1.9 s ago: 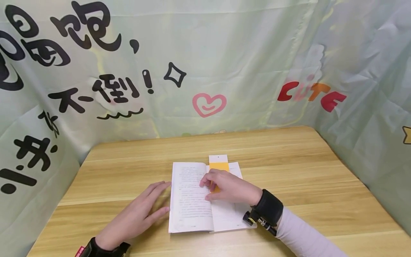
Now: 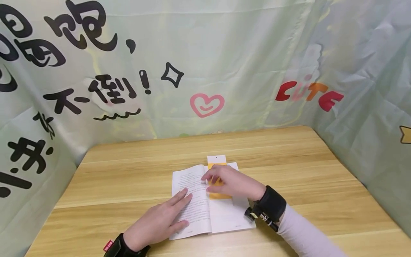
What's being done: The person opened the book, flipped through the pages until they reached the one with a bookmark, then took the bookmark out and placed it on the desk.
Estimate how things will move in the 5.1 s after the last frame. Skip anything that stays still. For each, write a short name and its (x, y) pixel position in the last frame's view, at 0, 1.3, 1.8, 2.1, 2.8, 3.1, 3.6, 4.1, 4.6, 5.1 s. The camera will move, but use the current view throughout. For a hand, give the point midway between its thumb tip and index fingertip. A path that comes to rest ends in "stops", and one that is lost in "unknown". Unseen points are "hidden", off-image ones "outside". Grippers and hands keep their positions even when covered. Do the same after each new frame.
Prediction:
yellow and white bookmark: (218, 178) (219, 182) (221, 181) (225, 178) (245, 170) (258, 167) (265, 173) stops
right hand: (208, 186) (228, 165) (227, 163) (230, 158) (252, 148) (265, 146) (270, 154) (269, 157) (268, 158) (266, 170)

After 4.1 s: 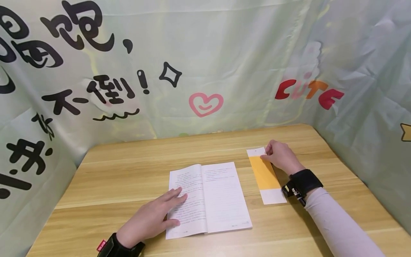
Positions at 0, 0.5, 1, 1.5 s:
right hand: (269, 156) (268, 157) (265, 169) unknown

